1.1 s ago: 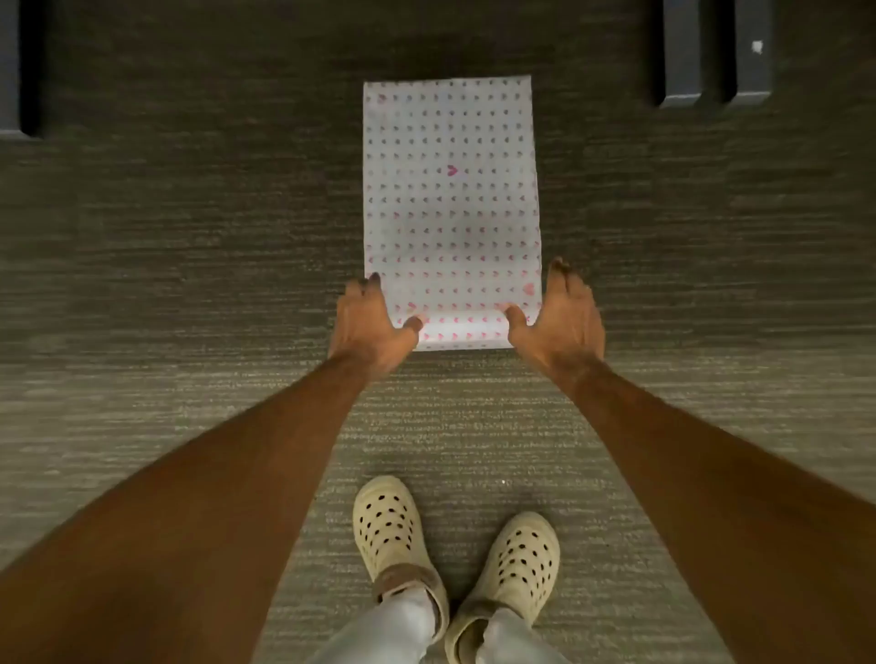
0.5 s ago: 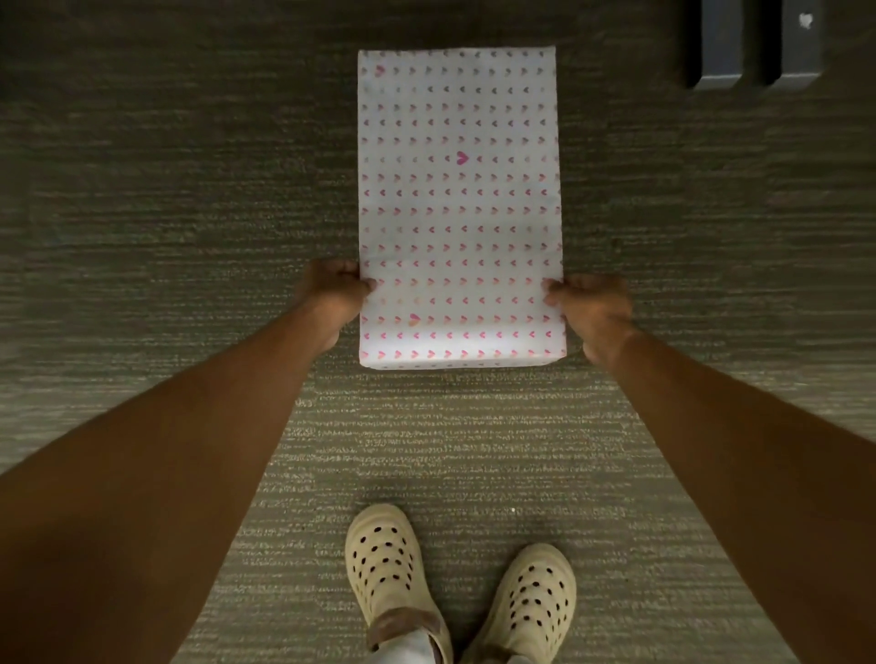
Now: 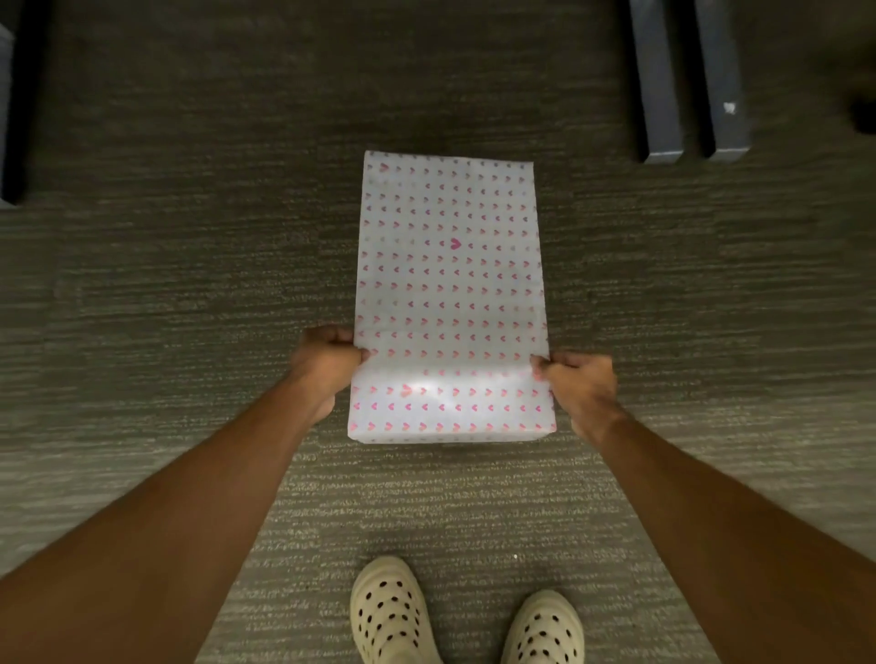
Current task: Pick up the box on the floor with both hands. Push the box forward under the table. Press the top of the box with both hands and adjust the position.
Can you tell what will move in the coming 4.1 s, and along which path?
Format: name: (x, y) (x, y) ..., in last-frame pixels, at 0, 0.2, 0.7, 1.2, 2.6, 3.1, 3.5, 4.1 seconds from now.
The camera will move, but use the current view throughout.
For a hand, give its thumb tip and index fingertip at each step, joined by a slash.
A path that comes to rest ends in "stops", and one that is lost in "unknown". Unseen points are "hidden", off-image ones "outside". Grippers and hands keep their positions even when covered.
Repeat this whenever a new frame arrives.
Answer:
white box with pink heart pattern: (452, 294) (457, 300) (540, 187) (580, 137) (534, 55) stops
left hand: (368, 349)/(366, 338) (366, 342)/(363, 331) (441, 231)/(441, 226) (490, 172)/(487, 164) (454, 84)/(449, 92) (461, 70)/(441, 80) (492, 68)/outside (523, 64)/outside
right hand: (532, 366)/(536, 364) (547, 375)/(549, 374) (623, 257)/(627, 266) (655, 179)/(654, 188) (595, 90)/(607, 91) (634, 26)/(619, 69) (576, 71)/(616, 10) (564, 66)/outside

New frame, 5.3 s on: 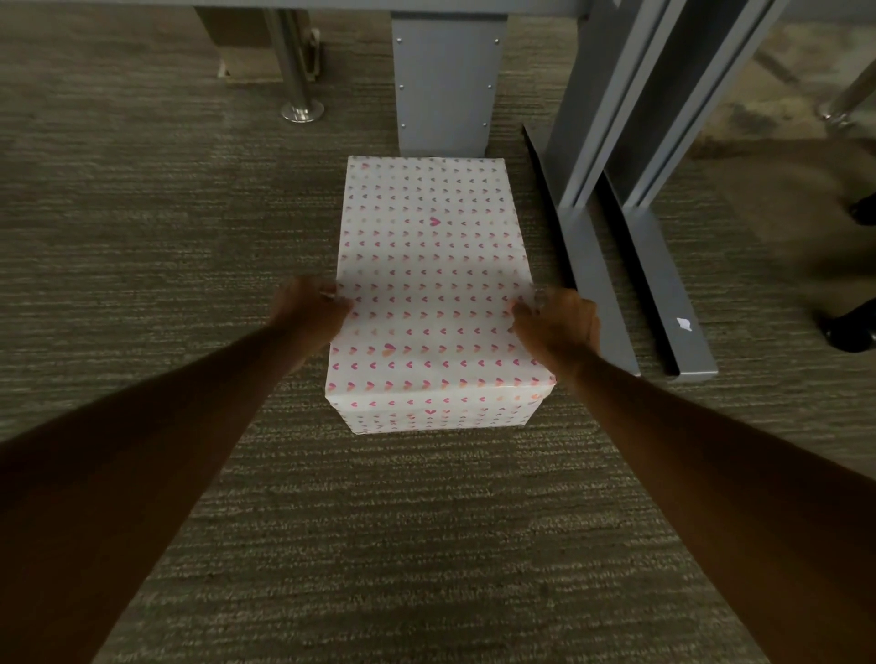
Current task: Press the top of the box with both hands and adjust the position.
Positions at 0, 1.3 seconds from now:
white box with pink heart pattern: (434, 285) (520, 257)
left hand: (346, 296)/(343, 290) (446, 260)/(438, 254)
right hand: (515, 301)/(527, 312) (591, 259)/(599, 264)

